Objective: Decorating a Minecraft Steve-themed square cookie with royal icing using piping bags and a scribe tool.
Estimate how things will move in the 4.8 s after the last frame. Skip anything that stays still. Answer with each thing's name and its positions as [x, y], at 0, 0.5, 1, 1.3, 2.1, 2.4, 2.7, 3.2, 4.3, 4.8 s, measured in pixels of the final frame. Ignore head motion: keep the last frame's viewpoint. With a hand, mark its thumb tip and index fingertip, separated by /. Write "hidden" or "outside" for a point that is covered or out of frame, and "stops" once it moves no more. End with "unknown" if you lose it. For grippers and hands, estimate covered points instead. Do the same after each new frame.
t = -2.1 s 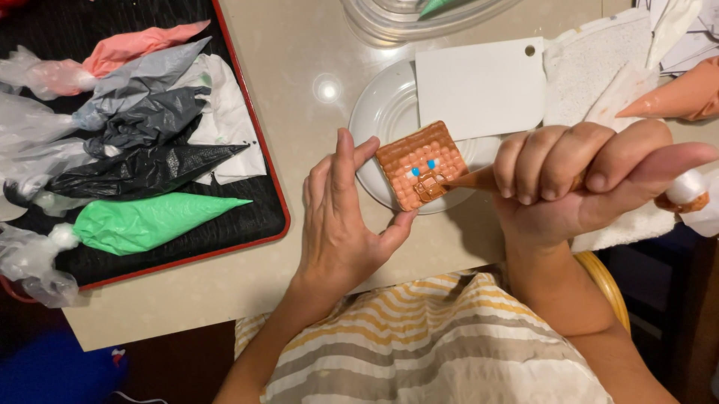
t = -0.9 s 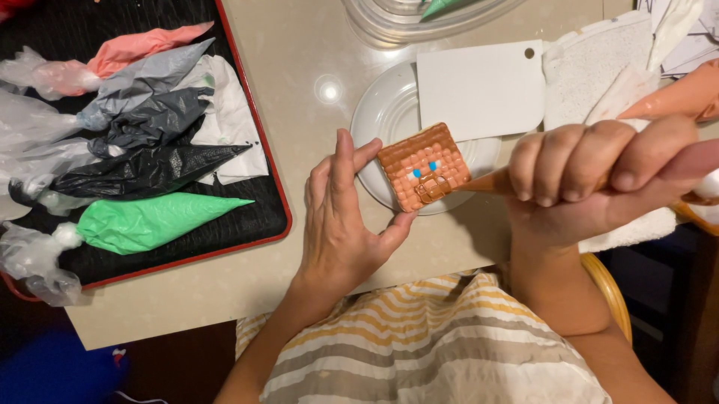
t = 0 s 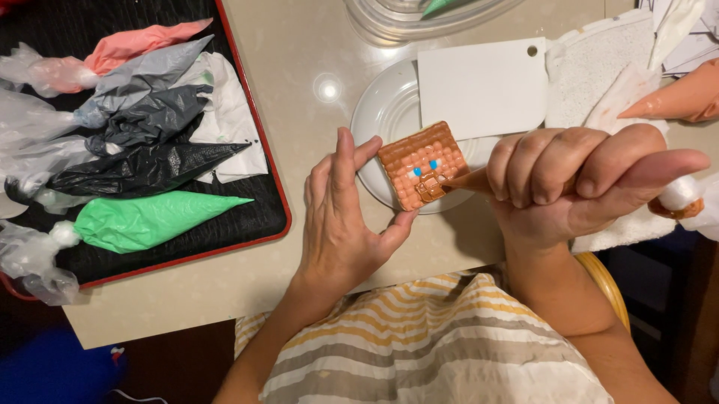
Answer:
right hand: [710, 174]/[594, 180] [711, 169]/[600, 181] [706, 167]/[593, 180] [700, 168]/[592, 170] [704, 161]/[594, 173] [691, 167]/[594, 168] [703, 154]/[595, 168] [708, 165]/[602, 166] [710, 159]/[598, 185] [709, 161]/[601, 177]

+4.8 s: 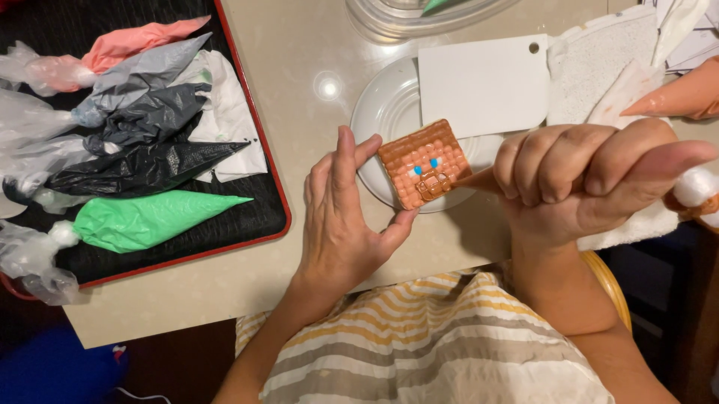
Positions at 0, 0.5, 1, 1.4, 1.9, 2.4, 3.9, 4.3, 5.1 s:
brown icing piping bag: [567, 185] [549, 197] [548, 198] [554, 197] [551, 198] [541, 201] [534, 193] [536, 191] [545, 185]
right hand: [711, 159]/[602, 175] [688, 175]/[577, 200] [676, 181]/[572, 204] [691, 175]/[583, 199] [686, 173]/[579, 199] [680, 175]/[568, 200] [668, 167]/[561, 187] [673, 160]/[566, 184] [688, 149]/[579, 174]

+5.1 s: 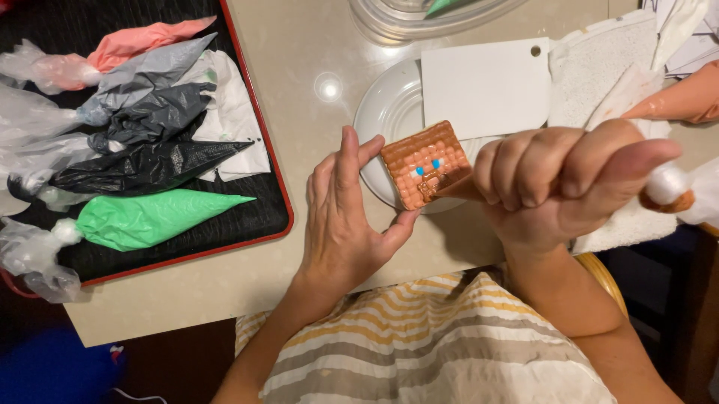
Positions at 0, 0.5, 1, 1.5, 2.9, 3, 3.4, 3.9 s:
brown icing piping bag: [545, 189] [516, 176] [518, 178] [518, 179] [554, 162] [553, 162] [547, 160] [547, 161]
right hand: [684, 154]/[578, 178] [622, 134]/[543, 157] [621, 138]/[541, 160] [623, 139]/[542, 160] [678, 124]/[588, 146] [678, 121]/[584, 146] [673, 111]/[574, 143] [669, 111]/[574, 142]

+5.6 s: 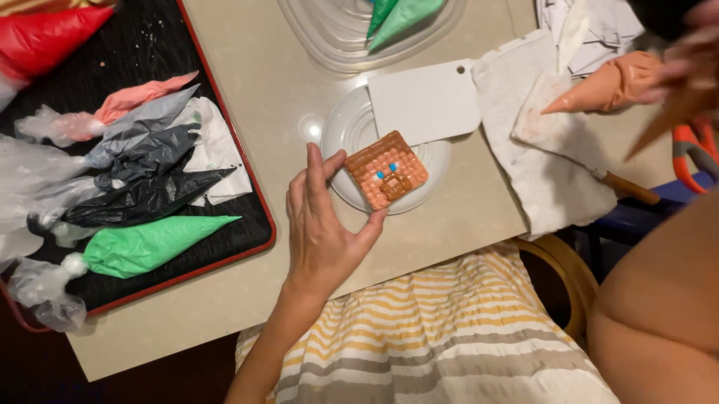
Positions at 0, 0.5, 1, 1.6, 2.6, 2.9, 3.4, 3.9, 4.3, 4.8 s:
brown icing piping bag: [668, 117] [561, 102] stops
wooden-handled scribe tool: [613, 181] [613, 181] [651, 229] outside [506, 241] [502, 244] [505, 243] [505, 241] [506, 241] [509, 236]
square Minecraft Steve cookie: [386, 171] [388, 182] [394, 186] [389, 187] stops
left hand: [380, 212]/[311, 144] [383, 220]/[307, 158] [387, 224]/[315, 160] [384, 224]/[309, 160] stops
right hand: [650, 78]/[639, 89] [594, 104]/[619, 89] [639, 221]/[655, 212] outside/[683, 299] [447, 222]/[470, 224] [444, 224]/[468, 225] [444, 222]/[468, 224] [447, 219]/[472, 223] [447, 219]/[472, 223] [450, 216]/[476, 218]

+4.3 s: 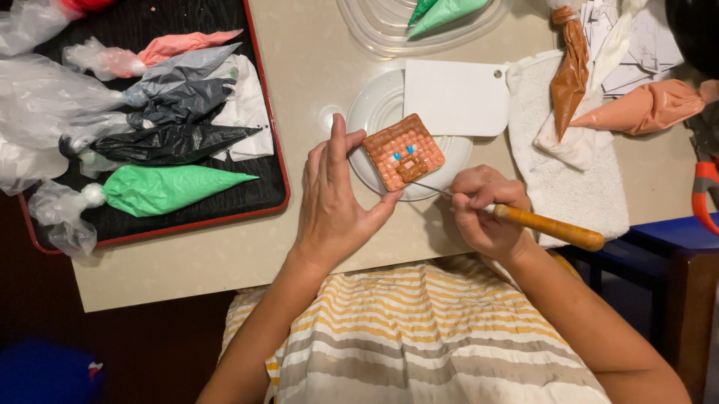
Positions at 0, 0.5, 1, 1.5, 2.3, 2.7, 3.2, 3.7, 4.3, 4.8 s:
wooden-handled scribe tool: [511, 213] [514, 210] [514, 210] [519, 209] [515, 213] [521, 209] [528, 207] [517, 214] [517, 215] [509, 217]
right hand: [456, 195]/[479, 196] [459, 192]/[483, 192] [458, 193]/[482, 193] [463, 189]/[487, 190] [458, 193]/[482, 195] [466, 187]/[491, 189] [468, 187]/[493, 190] [462, 193]/[487, 194] [461, 194]/[486, 197] [454, 198]/[478, 201]

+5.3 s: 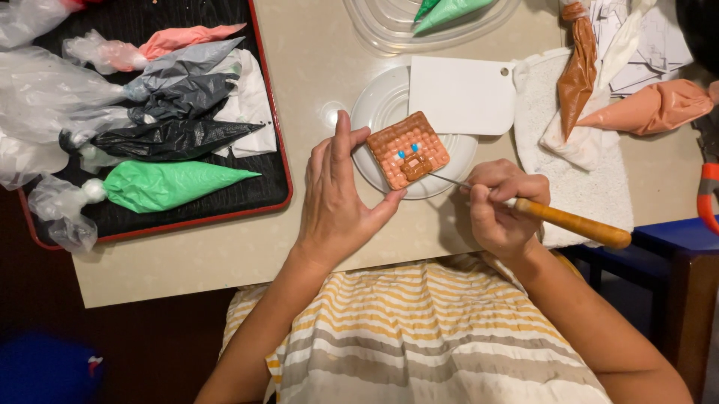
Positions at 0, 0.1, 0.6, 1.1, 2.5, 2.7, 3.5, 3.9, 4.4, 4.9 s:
wooden-handled scribe tool: [532, 208] [531, 208] [538, 203] [541, 201] [529, 206] [536, 201] [566, 148] [544, 152] [544, 153] [554, 141]
right hand: [473, 186]/[499, 190] [474, 185]/[500, 189] [480, 180]/[505, 184] [482, 179]/[507, 183] [472, 186]/[496, 187] [480, 181]/[505, 185] [506, 146]/[532, 147] [491, 153]/[515, 154] [490, 154]/[514, 155] [490, 146]/[515, 144]

